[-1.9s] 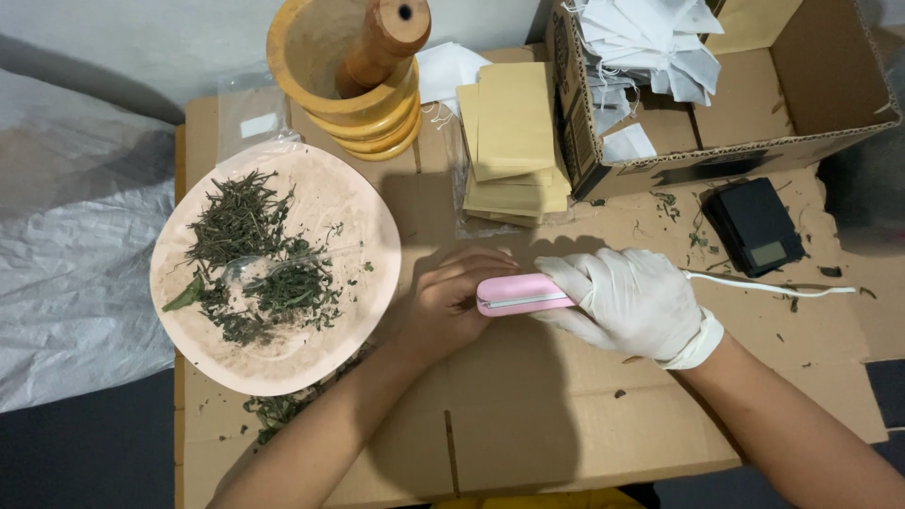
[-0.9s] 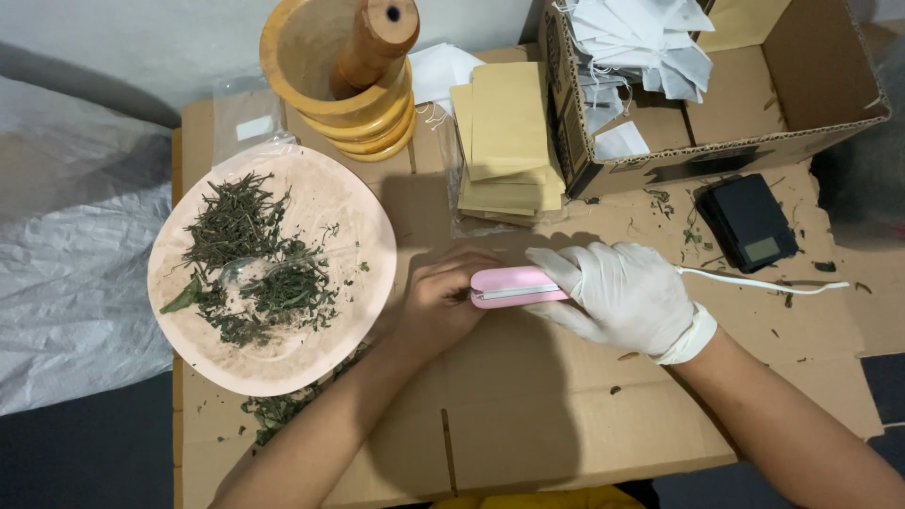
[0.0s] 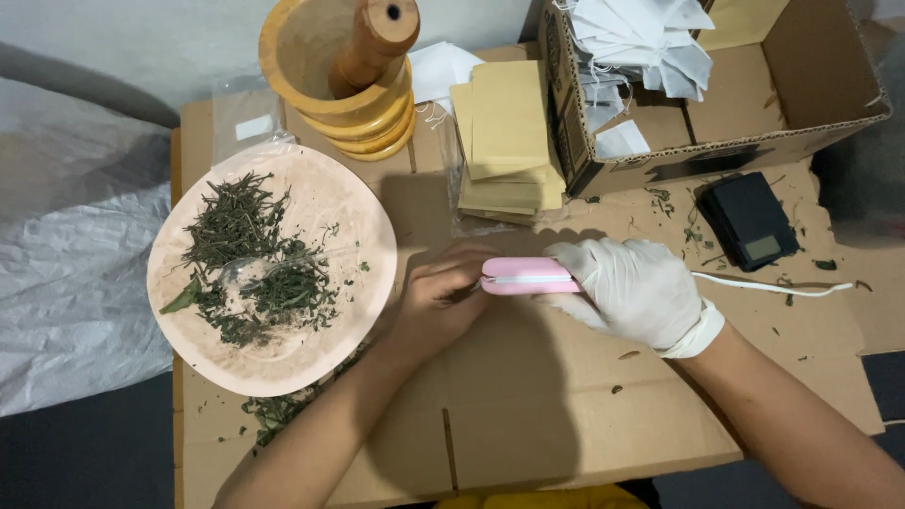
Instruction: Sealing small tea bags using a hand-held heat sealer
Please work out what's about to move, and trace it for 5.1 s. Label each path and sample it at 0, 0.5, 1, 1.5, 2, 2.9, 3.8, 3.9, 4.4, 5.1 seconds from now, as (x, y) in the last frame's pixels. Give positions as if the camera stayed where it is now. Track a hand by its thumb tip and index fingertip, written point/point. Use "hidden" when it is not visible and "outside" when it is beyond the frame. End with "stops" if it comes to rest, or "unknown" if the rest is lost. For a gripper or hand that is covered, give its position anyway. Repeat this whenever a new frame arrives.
left hand: (505, 278)/(507, 272) (505, 279)/(507, 272) (504, 282)/(507, 274) (506, 287)/(510, 275) (510, 295)/(509, 258) (523, 302)/(522, 265) (522, 310)/(514, 268) (523, 311)/(514, 267) (522, 293)/(518, 258) (523, 292)/(519, 257)
right hand: (545, 290)/(552, 250) (547, 286)/(553, 247) (549, 292)/(550, 251) (548, 299)/(551, 258) (552, 294)/(558, 258) (536, 302)/(539, 252) (530, 303)/(540, 265) (525, 304)/(533, 263) (522, 295)/(533, 254) (522, 290)/(525, 249)

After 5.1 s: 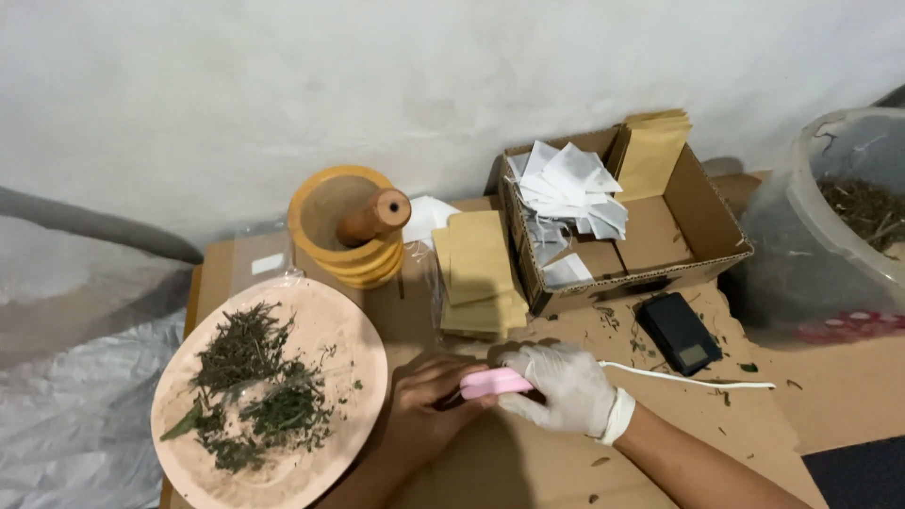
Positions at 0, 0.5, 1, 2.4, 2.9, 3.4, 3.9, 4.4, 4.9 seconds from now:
pink hand-held heat sealer: (502, 380) (502, 371) (503, 372) (499, 358) (500, 366) (495, 372) (499, 379) (505, 390) (506, 385)
left hand: (494, 396)/(488, 365) (491, 390)/(488, 364) (492, 391)/(491, 358) (491, 384)/(487, 351) (487, 388)/(487, 346) (485, 377)/(487, 372) (487, 381)/(479, 397) (488, 392)/(493, 390) (491, 396)/(495, 389)
right hand: (495, 395)/(495, 357) (495, 393)/(499, 357) (497, 391)/(505, 354) (491, 379)/(505, 341) (500, 383)/(505, 350) (496, 388)/(503, 357) (501, 395)/(505, 357) (506, 402)/(506, 368) (501, 403)/(507, 360)

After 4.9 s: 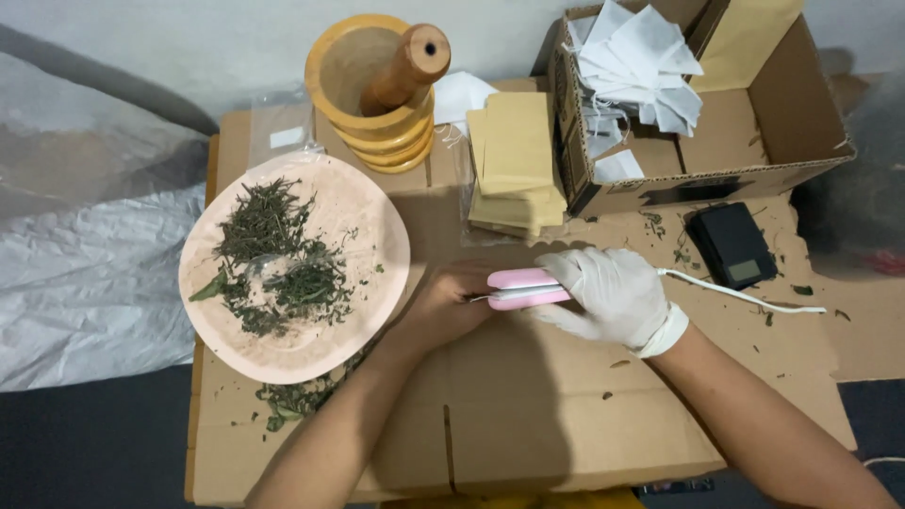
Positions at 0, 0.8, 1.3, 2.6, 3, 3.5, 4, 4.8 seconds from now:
pink hand-held heat sealer: (536, 287) (538, 293) (535, 295) (547, 280) (552, 270) stops
white tea bag with string: (515, 293) (520, 299) (515, 300) (527, 280) (531, 270) stops
left hand: (519, 297)/(524, 291) (525, 303)/(530, 295) (524, 303)/(528, 293) (519, 281)/(525, 266) (507, 276)/(515, 257) (495, 273)/(499, 256) (483, 259)/(484, 253) (464, 254)/(457, 255)
right hand: (529, 305)/(540, 261) (537, 309)/(544, 268) (534, 310)/(542, 273) (543, 298)/(558, 263) (547, 286)/(566, 255) (545, 283)/(565, 256) stops

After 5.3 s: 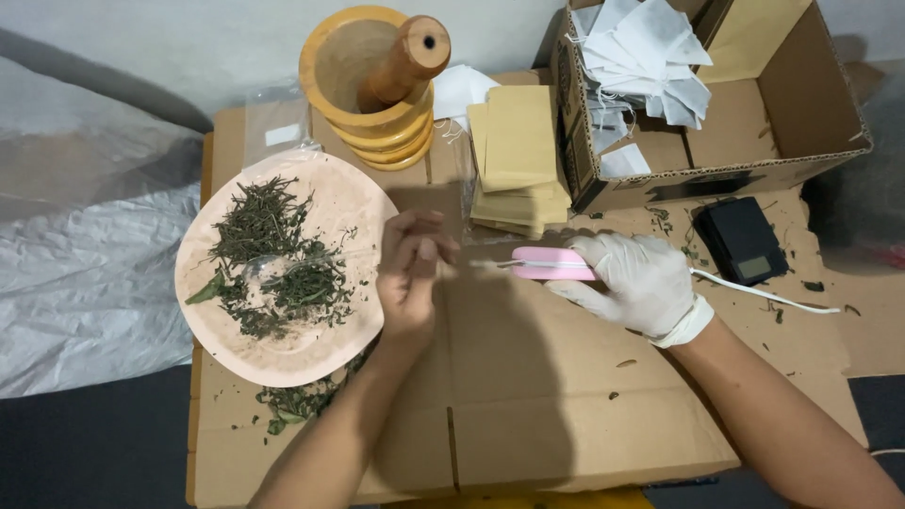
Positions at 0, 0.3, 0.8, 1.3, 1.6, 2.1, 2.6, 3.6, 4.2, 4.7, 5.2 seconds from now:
pink hand-held heat sealer: (557, 263) (557, 265) (562, 263) (545, 295) (548, 312) (559, 322) (629, 278) (555, 295) (547, 307) (550, 316) (550, 306)
white tea bag with string: (534, 264) (537, 265) (539, 263) (527, 284) (519, 298) (504, 323) (489, 264) (536, 297) (532, 312) (528, 323) (532, 311)
left hand: (435, 242)/(449, 250) (483, 263)/(482, 235) (477, 252)/(476, 239) (525, 301)/(533, 288) (522, 305)/(540, 301) (525, 313)/(545, 303) (490, 267)/(499, 248) (542, 303)/(508, 325) (535, 312)/(537, 308) (533, 311)/(545, 302) (533, 309)/(538, 298)
right hand: (552, 281)/(571, 253) (554, 279)/(570, 254) (557, 278)/(575, 253) (543, 311)/(559, 277) (549, 321)/(565, 287) (556, 338)/(572, 298) (587, 295)/(610, 229) (540, 310)/(566, 287) (543, 321)/(563, 296) (551, 330)/(568, 293) (544, 318)/(565, 289)

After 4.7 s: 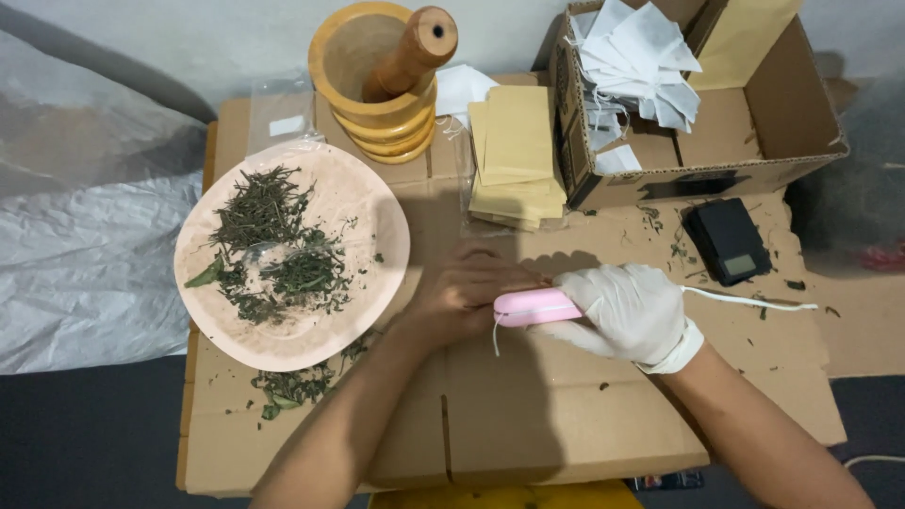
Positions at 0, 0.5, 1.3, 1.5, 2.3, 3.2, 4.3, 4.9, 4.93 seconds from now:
left hand: (528, 300)/(540, 290) (528, 300)/(533, 290) (523, 299)/(525, 288) (522, 301)/(526, 289) (523, 306)/(530, 287) (522, 307)/(530, 292) (529, 302)/(532, 298) (538, 298)/(532, 307) (539, 298)/(531, 308)

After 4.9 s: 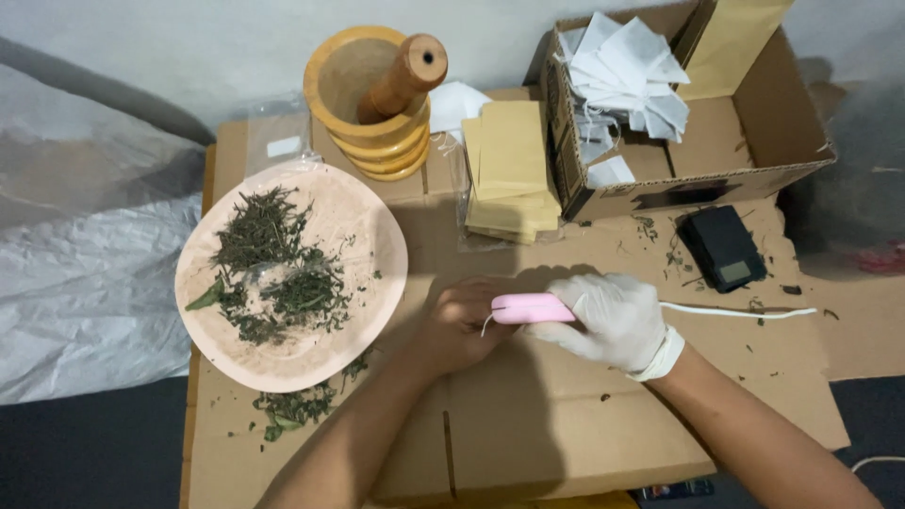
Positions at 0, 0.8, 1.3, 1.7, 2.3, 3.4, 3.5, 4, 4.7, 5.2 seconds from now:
pink hand-held heat sealer: (539, 307) (536, 308) (532, 296) (533, 296) (518, 276) (531, 325) (528, 321) (525, 316) stops
white tea bag with string: (521, 309) (520, 304) (514, 305) (510, 305) (505, 306) (516, 330) (514, 324) (512, 318) stops
left hand: (534, 311)/(526, 321) (517, 320)/(526, 294) (519, 310)/(512, 305) (521, 306)/(515, 302) (501, 299)/(504, 296) (519, 319)/(523, 319) (517, 319)/(523, 315) (514, 315)/(512, 316) stops
right hand: (534, 326)/(549, 297) (525, 325)/(546, 295) (518, 316)/(534, 287) (520, 314)/(537, 289) (508, 294)/(535, 272) (520, 332)/(543, 299) (518, 332)/(541, 293) (519, 331)/(529, 289) (520, 330)/(536, 295) (521, 328)/(536, 294)

